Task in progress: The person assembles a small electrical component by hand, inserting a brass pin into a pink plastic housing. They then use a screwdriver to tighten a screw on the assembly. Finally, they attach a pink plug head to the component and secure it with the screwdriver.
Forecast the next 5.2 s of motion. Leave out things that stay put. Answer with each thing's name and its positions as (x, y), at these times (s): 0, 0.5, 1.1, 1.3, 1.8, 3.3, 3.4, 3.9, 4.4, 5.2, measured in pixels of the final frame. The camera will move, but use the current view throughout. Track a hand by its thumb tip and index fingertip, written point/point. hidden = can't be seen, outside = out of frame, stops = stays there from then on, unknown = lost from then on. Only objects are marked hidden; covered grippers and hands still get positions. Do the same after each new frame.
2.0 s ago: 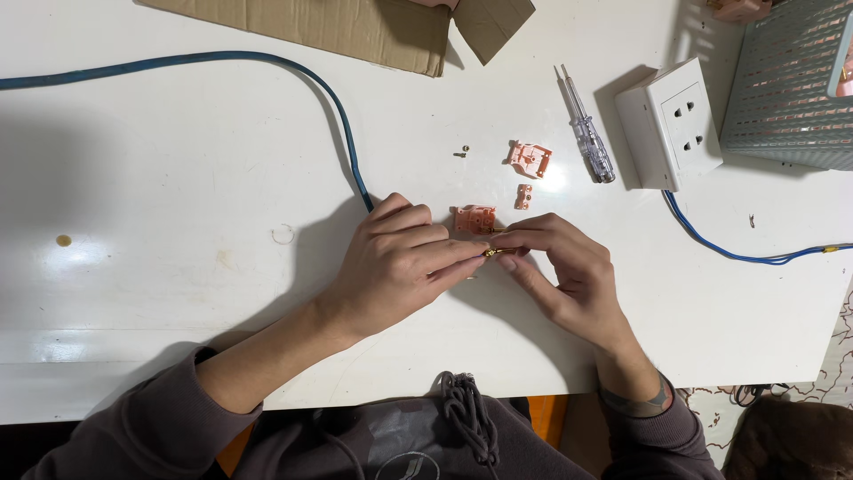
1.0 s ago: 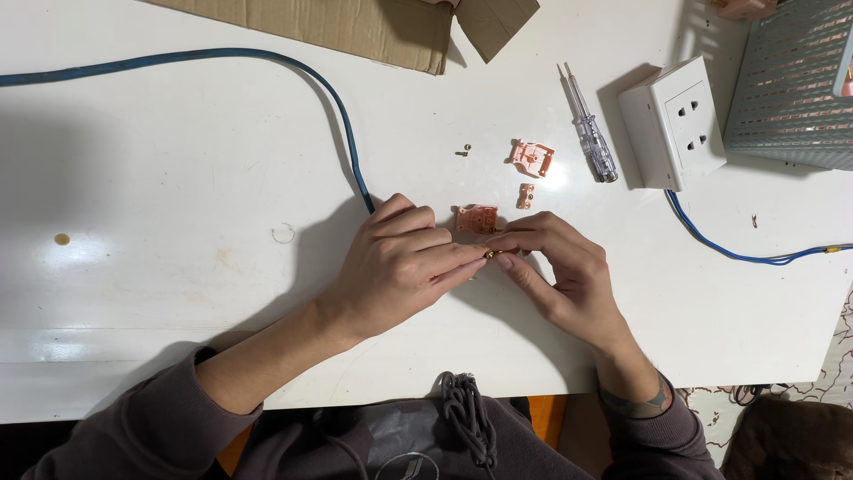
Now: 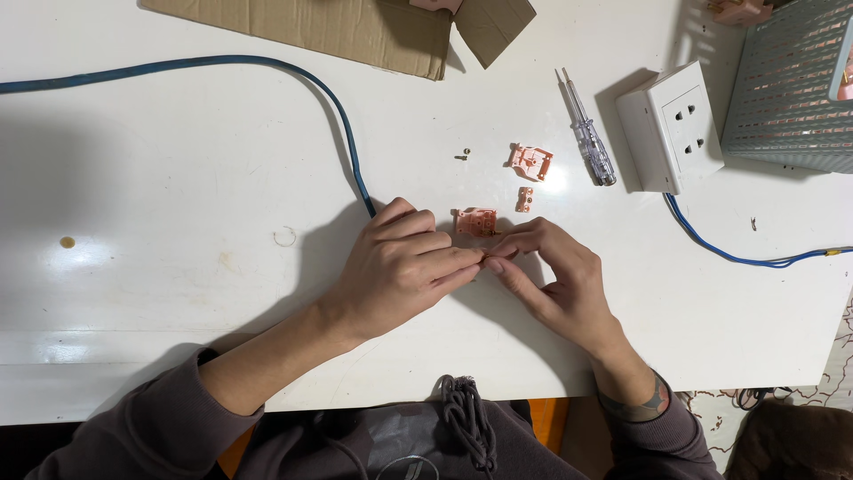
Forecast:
left hand: (475, 249)/(477, 260) (476, 250)/(475, 260) (476, 246)/(477, 256) (478, 248)/(479, 256) (483, 252)/(493, 241) (477, 247)/(484, 252) stops

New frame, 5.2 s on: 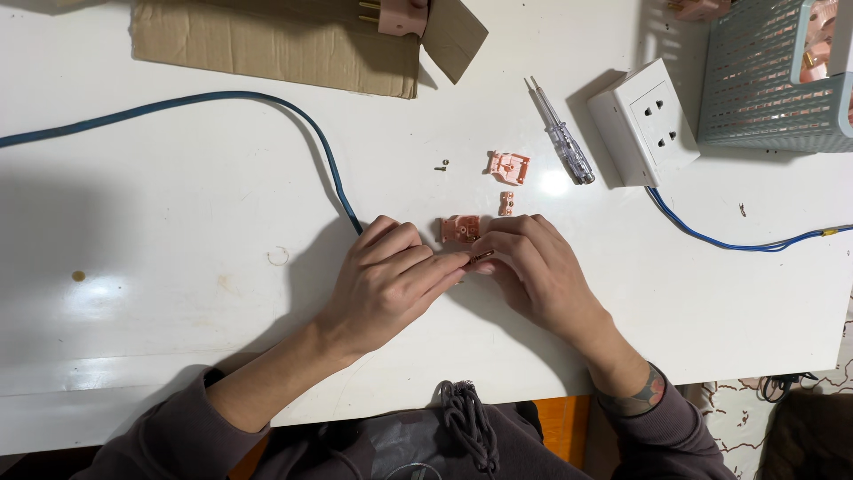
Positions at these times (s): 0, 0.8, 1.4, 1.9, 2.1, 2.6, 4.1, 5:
brass plug pin: (481, 257) (484, 257) (482, 225) stops
left hand: (465, 256)/(463, 260) (465, 256)/(468, 253) (480, 272)/(467, 208) (453, 263)/(451, 246) (453, 260)/(451, 248) (455, 253)/(455, 245) (455, 254)/(459, 247) (464, 245)/(457, 241)
right hand: (471, 258)/(473, 242) (479, 261)/(484, 236) (501, 225)/(492, 219) (488, 220)/(483, 219) (486, 221)/(480, 221) (490, 223)/(481, 224) (485, 245)/(479, 243) (484, 246)/(477, 245)

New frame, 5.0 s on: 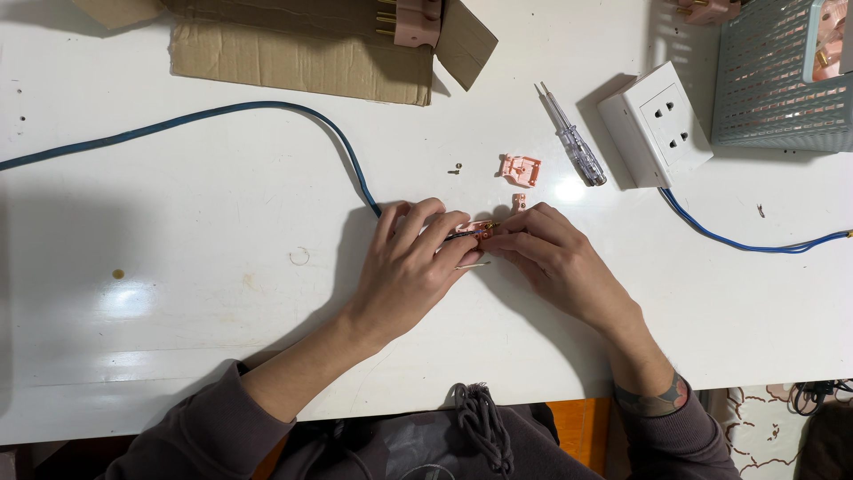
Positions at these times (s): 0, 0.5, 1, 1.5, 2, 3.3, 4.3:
brass plug pin: (485, 245) (490, 243) (493, 247) (494, 246) (489, 245) (505, 258) (503, 252)
left hand: (476, 245)/(470, 242) (473, 245)/(480, 241) (480, 242)/(475, 240) (483, 252)/(478, 256) (486, 251)/(477, 253) (489, 264)/(488, 257) (482, 258)/(488, 251)
right hand: (496, 246)/(490, 245) (503, 248)/(493, 241) (514, 250)/(505, 247) (505, 250)/(495, 248) (499, 255)/(492, 248) (510, 257)/(507, 250) (508, 245)/(506, 241)

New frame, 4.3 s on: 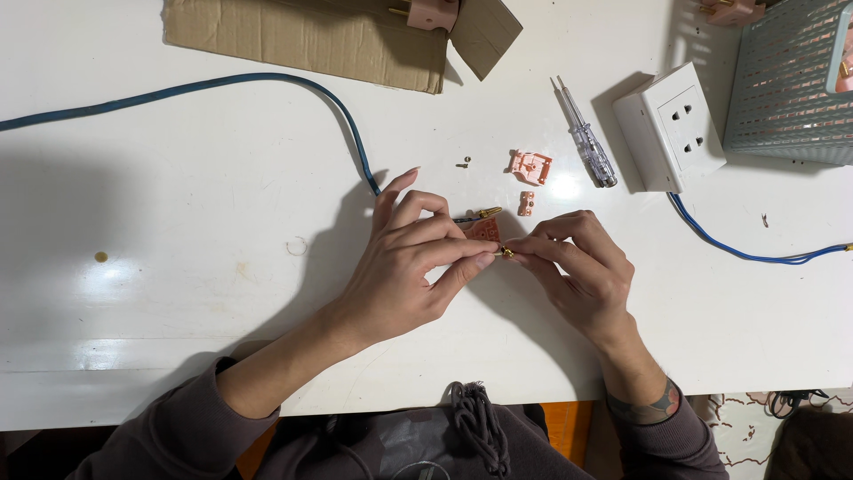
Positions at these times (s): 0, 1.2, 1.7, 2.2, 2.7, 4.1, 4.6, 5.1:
right hand: (515, 244)/(514, 240) (506, 250)/(508, 242) (503, 253)/(504, 244) (500, 256)/(508, 243) (508, 259)/(502, 244) (500, 260)/(498, 252) (505, 262)/(498, 246) (500, 264)/(501, 254)

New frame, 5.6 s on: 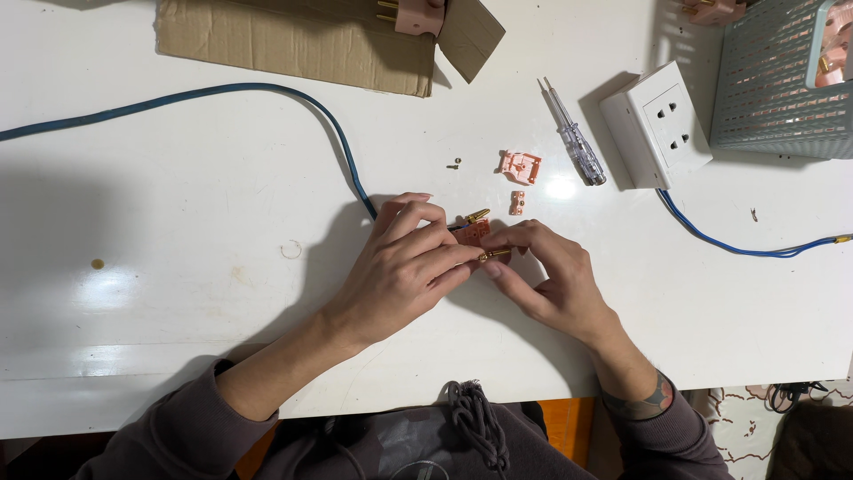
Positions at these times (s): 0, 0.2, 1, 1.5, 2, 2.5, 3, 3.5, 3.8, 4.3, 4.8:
left hand: (478, 260)/(478, 251) (477, 258)/(475, 249) (472, 254)/(469, 262) (470, 253)/(471, 259) (472, 251)/(468, 261) (470, 247)/(473, 251) (473, 249)/(483, 242) (475, 251)/(477, 251) (475, 252)/(472, 257) (471, 247)/(467, 261) (467, 250)/(460, 268)
right hand: (490, 266)/(489, 245) (484, 266)/(496, 257) (485, 262)/(482, 254) (480, 261)/(488, 248) (485, 260)/(481, 255) (498, 255)/(486, 246) (506, 252)/(490, 247) (491, 256)/(487, 249) (485, 258)/(484, 249) (482, 257)/(481, 252) (479, 253)/(485, 252)

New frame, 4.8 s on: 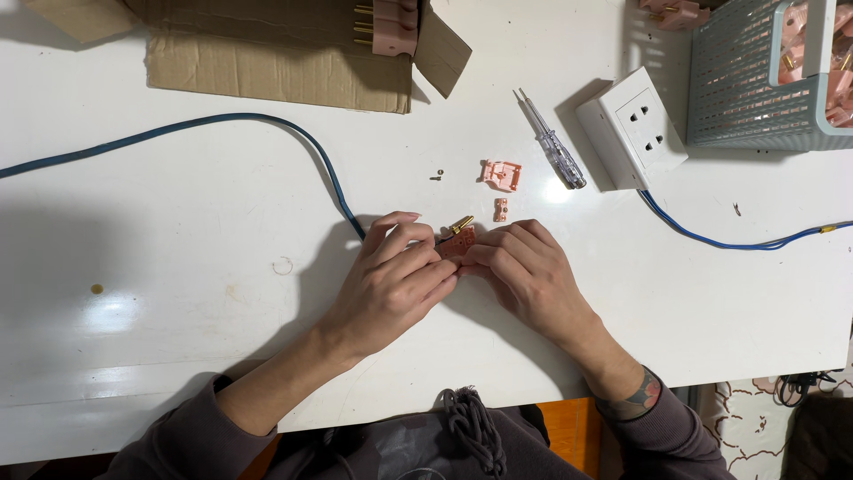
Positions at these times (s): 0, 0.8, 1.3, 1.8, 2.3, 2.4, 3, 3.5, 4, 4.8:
blue power cable: (239, 116) (239, 114) (253, 112) (253, 111) (266, 109) (267, 109) (276, 107) (279, 107) (281, 109) (270, 110)
brass plug pin: (461, 224) (463, 224) (473, 218) (476, 210) (477, 209) (478, 208) (480, 211) (482, 212) (476, 210) (483, 214)
brass plug pin: (465, 265) (468, 254) (478, 251) (477, 246) (476, 246) (476, 246) (475, 247) (476, 247) (478, 245) (485, 242)
left hand: (450, 258)/(444, 275) (457, 252)/(458, 250) (454, 250)/(460, 225) (449, 248)/(458, 227) (450, 245)/(465, 226) (451, 244)/(466, 227) (446, 242)/(468, 231) (448, 238)/(469, 242) (454, 244)/(469, 245) (454, 243)/(463, 227)
right hand: (462, 260)/(468, 259) (475, 251)/(471, 244) (485, 250)/(474, 243) (491, 246)/(484, 243) (489, 248)/(482, 245) (491, 247)/(483, 246) (492, 255)/(483, 244) (493, 252)/(479, 243) (491, 250)/(482, 243) (503, 238)/(492, 225)

